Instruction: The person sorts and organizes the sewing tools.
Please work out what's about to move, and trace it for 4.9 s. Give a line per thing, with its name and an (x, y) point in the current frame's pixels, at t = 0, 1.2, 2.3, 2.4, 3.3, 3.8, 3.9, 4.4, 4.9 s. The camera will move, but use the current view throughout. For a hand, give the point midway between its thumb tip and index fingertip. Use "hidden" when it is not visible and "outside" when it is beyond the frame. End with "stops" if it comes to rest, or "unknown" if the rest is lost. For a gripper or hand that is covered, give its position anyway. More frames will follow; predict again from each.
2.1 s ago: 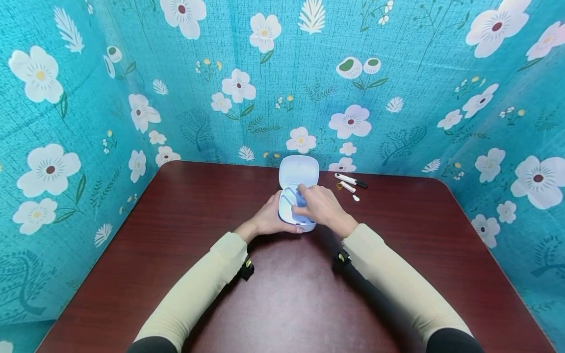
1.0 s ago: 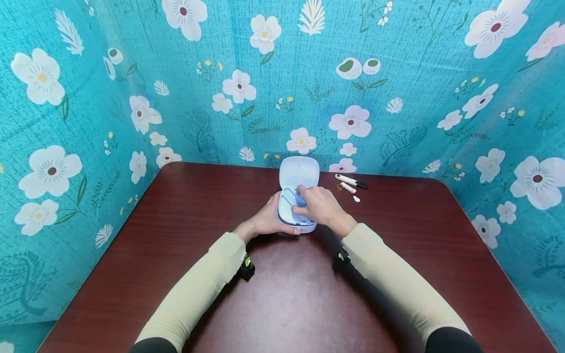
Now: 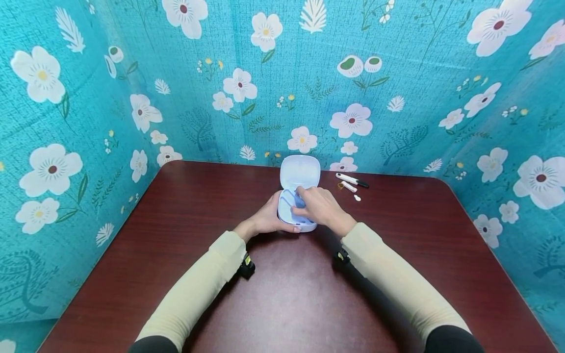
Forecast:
right hand: (300, 203) (300, 204) (300, 205) (300, 205) (300, 207) (300, 206) (301, 206) (303, 210) (312, 208)

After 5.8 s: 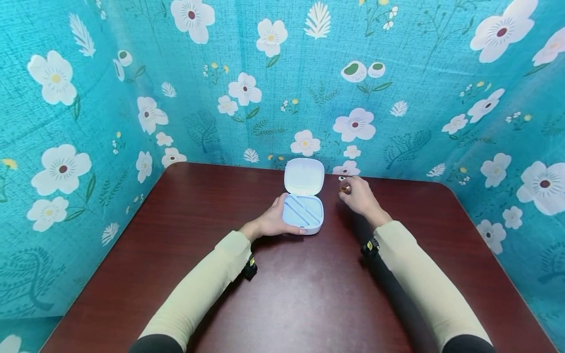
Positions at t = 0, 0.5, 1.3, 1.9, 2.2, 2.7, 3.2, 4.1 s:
gold thimble ring: (343, 188) (343, 188) (341, 191) (336, 195) (333, 196) (332, 194) (323, 194) (310, 200)
right hand: (346, 190) (347, 188) (346, 191) (342, 194) (340, 196) (336, 194) (328, 194) (315, 199)

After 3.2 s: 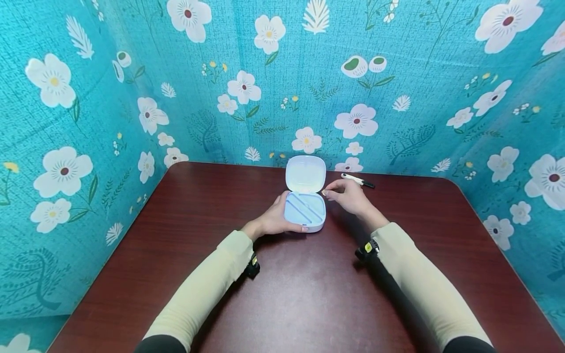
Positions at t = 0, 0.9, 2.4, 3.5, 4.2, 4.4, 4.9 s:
gold thimble ring: (324, 192) (311, 198) stops
right hand: (330, 192) (316, 198) (321, 198) (351, 197) (363, 198) stops

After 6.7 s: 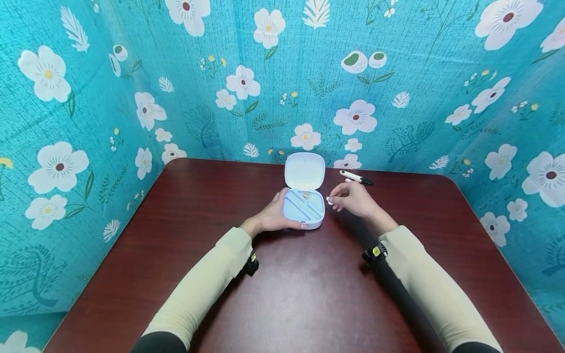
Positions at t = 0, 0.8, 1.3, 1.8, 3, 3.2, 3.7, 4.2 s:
right hand: (335, 199) (326, 200) (325, 201) (327, 196) (357, 181) stops

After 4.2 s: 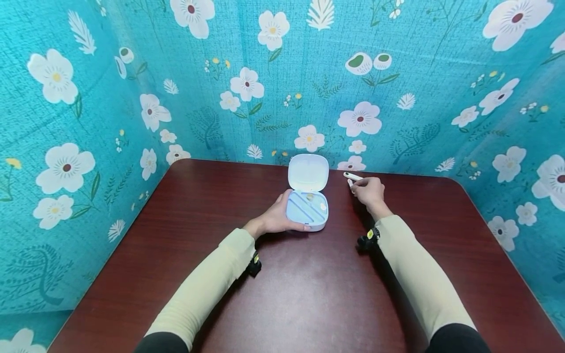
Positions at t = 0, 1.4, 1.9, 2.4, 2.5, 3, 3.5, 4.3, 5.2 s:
white seam ripper: (351, 185) (331, 189) (321, 190) (311, 195) (308, 197) (300, 206) (294, 210) stops
right hand: (358, 186) (338, 190) (328, 191) (319, 197) (316, 199) (307, 207) (302, 212) (322, 201) (361, 179)

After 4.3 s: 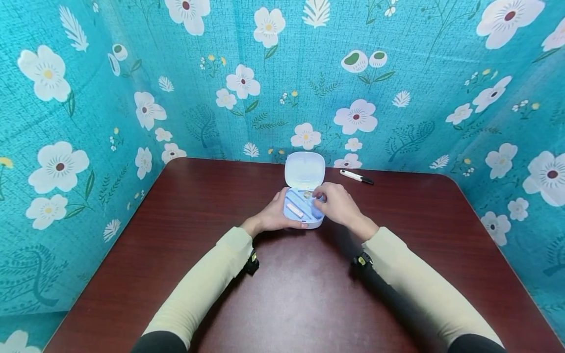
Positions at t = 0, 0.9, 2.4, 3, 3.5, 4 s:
white and black thread snips: (357, 177) (357, 177) (352, 177) (350, 180) (349, 185) (347, 188)
right hand: (319, 198) (357, 176) (356, 179) (355, 182) (354, 186) (351, 186)

